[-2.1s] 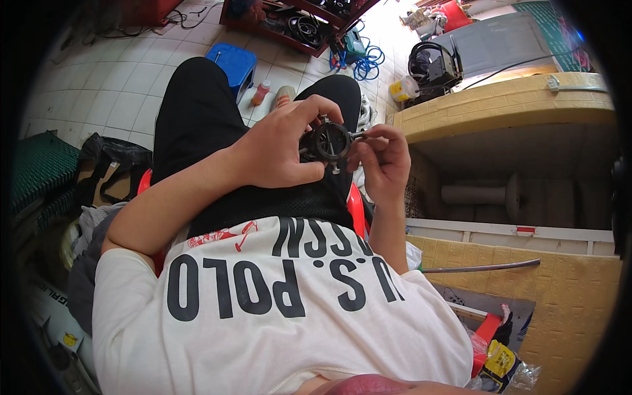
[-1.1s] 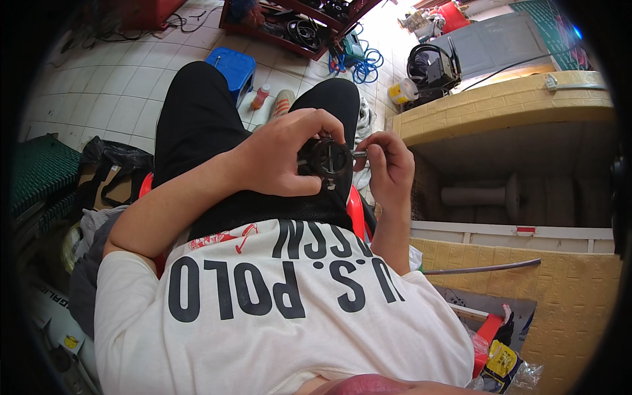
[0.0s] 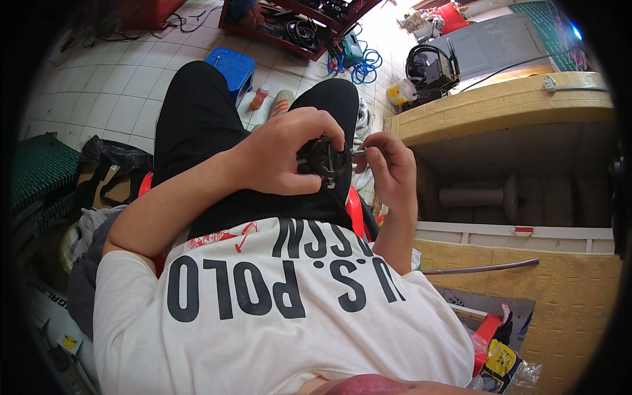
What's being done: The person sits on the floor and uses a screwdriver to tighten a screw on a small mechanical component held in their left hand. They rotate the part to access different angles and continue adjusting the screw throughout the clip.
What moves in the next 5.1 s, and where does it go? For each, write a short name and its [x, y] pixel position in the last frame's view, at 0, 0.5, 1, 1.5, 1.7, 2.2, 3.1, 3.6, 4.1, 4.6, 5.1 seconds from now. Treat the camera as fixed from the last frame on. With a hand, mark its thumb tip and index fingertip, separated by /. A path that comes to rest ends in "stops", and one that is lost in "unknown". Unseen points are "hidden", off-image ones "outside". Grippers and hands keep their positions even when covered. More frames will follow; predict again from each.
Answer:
black metal ring clamp: [326, 157] [326, 157] [325, 152] [326, 148] [326, 146] [325, 145] [318, 122] [327, 147] [325, 150] stops
silver bolt: [358, 152] [357, 152] [352, 147] [353, 144] [353, 142] [352, 139] [339, 115] [356, 139] [354, 143] stops
left hand: [312, 171]/[330, 145] [312, 171]/[331, 146] [312, 168]/[330, 140] [312, 166]/[330, 137] [313, 164]/[330, 135] [312, 161]/[329, 134] [312, 144]/[320, 116] [313, 165]/[327, 137] [310, 167]/[326, 142] stops
right hand: [364, 149]/[363, 147] [361, 149]/[360, 150] [357, 145]/[355, 149] [354, 145]/[352, 143] [353, 142]/[349, 143] [351, 141]/[346, 143] [327, 144]/[322, 152] [363, 143]/[365, 126] [363, 138]/[353, 140] [365, 143]/[358, 140] [361, 145]/[358, 142]

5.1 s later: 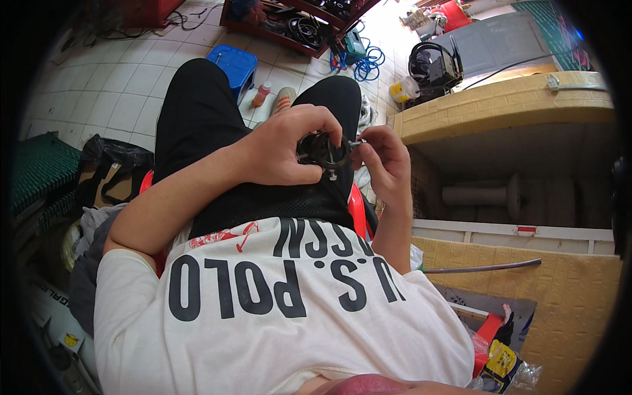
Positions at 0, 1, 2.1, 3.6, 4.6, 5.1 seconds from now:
black metal ring clamp: [328, 152] [327, 144] [324, 132] [326, 145] stops
silver bolt: [357, 143] [356, 135] [348, 124] [354, 136] stops
left hand: [311, 166]/[327, 142] [314, 161]/[328, 135] [313, 152]/[324, 124] [313, 162]/[324, 140] stops
right hand: [363, 143]/[360, 140] [353, 139]/[346, 140] [343, 136]/[326, 141] [362, 134]/[354, 131] stops

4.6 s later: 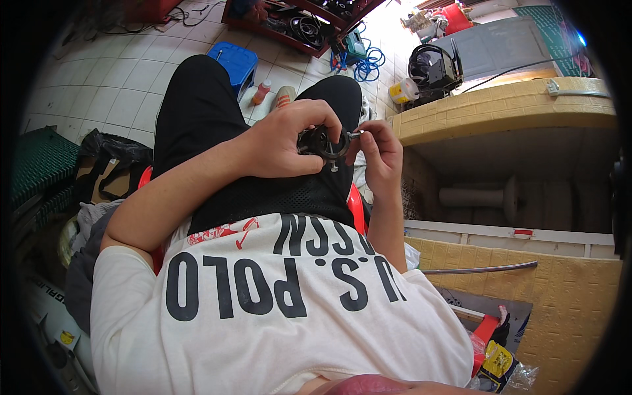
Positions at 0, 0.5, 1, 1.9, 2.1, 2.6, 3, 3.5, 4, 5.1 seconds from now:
black metal ring clamp: [329, 142] [327, 141] [317, 136] [321, 153] stops
silver bolt: [355, 134] [354, 133] [335, 129] [348, 145] stops
left hand: [314, 158]/[325, 138] [314, 157]/[326, 136] [307, 149]/[316, 134] [310, 168]/[319, 154] [312, 169]/[319, 155] [312, 165]/[323, 152] [313, 165]/[323, 152] [313, 163]/[323, 150] [313, 164]/[322, 152] [312, 167]/[318, 155]
right hand: [363, 134]/[357, 130] [360, 133]/[354, 129] [323, 145]/[317, 145] [354, 138]/[347, 137] [358, 138]/[351, 136] [359, 137]/[353, 134] [355, 141]/[351, 139] [359, 139]/[355, 136] [358, 140]/[353, 134] [354, 143]/[350, 140]

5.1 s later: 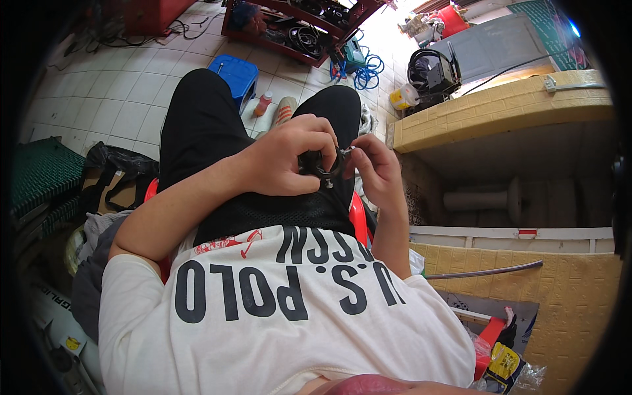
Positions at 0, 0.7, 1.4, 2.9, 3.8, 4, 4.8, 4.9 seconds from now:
black metal ring clamp: [320, 162] [320, 162] [318, 158] [312, 155] stops
silver bolt: [348, 150] [348, 150] [346, 146] [339, 143] stops
left hand: [312, 177]/[318, 166] [312, 177]/[318, 166] [310, 172]/[315, 160] [310, 167]/[313, 154] stops
right hand: [353, 152]/[348, 150] [352, 153]/[347, 150] [348, 149]/[345, 150] [337, 146]/[328, 155] [332, 148]/[323, 159] [332, 148]/[323, 156] [336, 148]/[330, 152] [335, 146]/[331, 149]

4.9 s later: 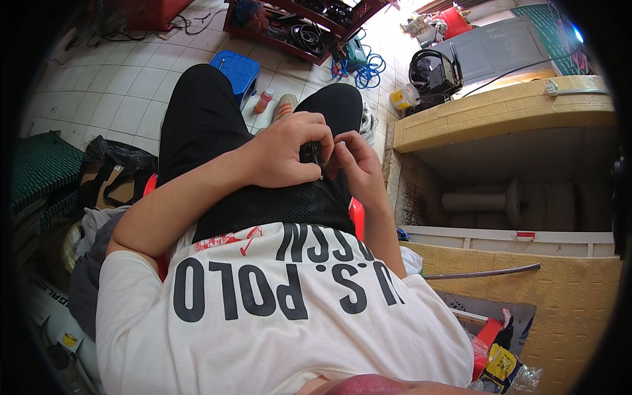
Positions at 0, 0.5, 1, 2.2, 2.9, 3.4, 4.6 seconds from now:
silver bolt: [339, 144] [337, 142] [335, 139] [341, 149] [350, 154] [347, 152] [341, 151]
right hand: [337, 144]/[332, 147] [336, 143]/[328, 146] [335, 140]/[322, 150] [347, 149]/[342, 147] [355, 153]/[351, 146] [352, 149]/[348, 146] [344, 155]/[344, 151]

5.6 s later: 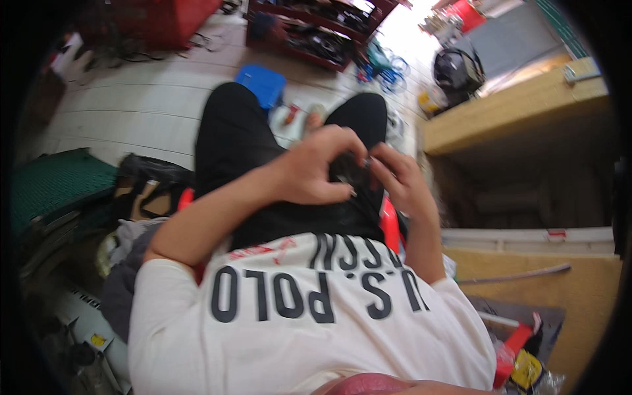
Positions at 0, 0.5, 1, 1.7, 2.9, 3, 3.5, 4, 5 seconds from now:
black metal ring clamp: [348, 171] [347, 171] [347, 171] [347, 170] [347, 171] [347, 171] [350, 171] [346, 169] [353, 188]
silver bolt: [369, 161] [369, 161] [368, 160] [371, 161] [371, 162] [371, 161] [372, 160] [371, 161] [380, 173]
left hand: [344, 187]/[354, 161] [346, 187]/[355, 162] [346, 186]/[355, 162] [346, 186]/[355, 162] [347, 186]/[355, 163] [347, 187]/[355, 163] [344, 187]/[355, 163] [345, 185]/[352, 163] [349, 200]/[360, 181]
right hand: [372, 163]/[373, 167] [373, 161]/[372, 166] [372, 160]/[370, 162] [372, 164]/[373, 159] [370, 165]/[372, 161] [370, 165]/[372, 162] [370, 168]/[371, 161] [370, 166]/[368, 158] [379, 177]/[383, 164]

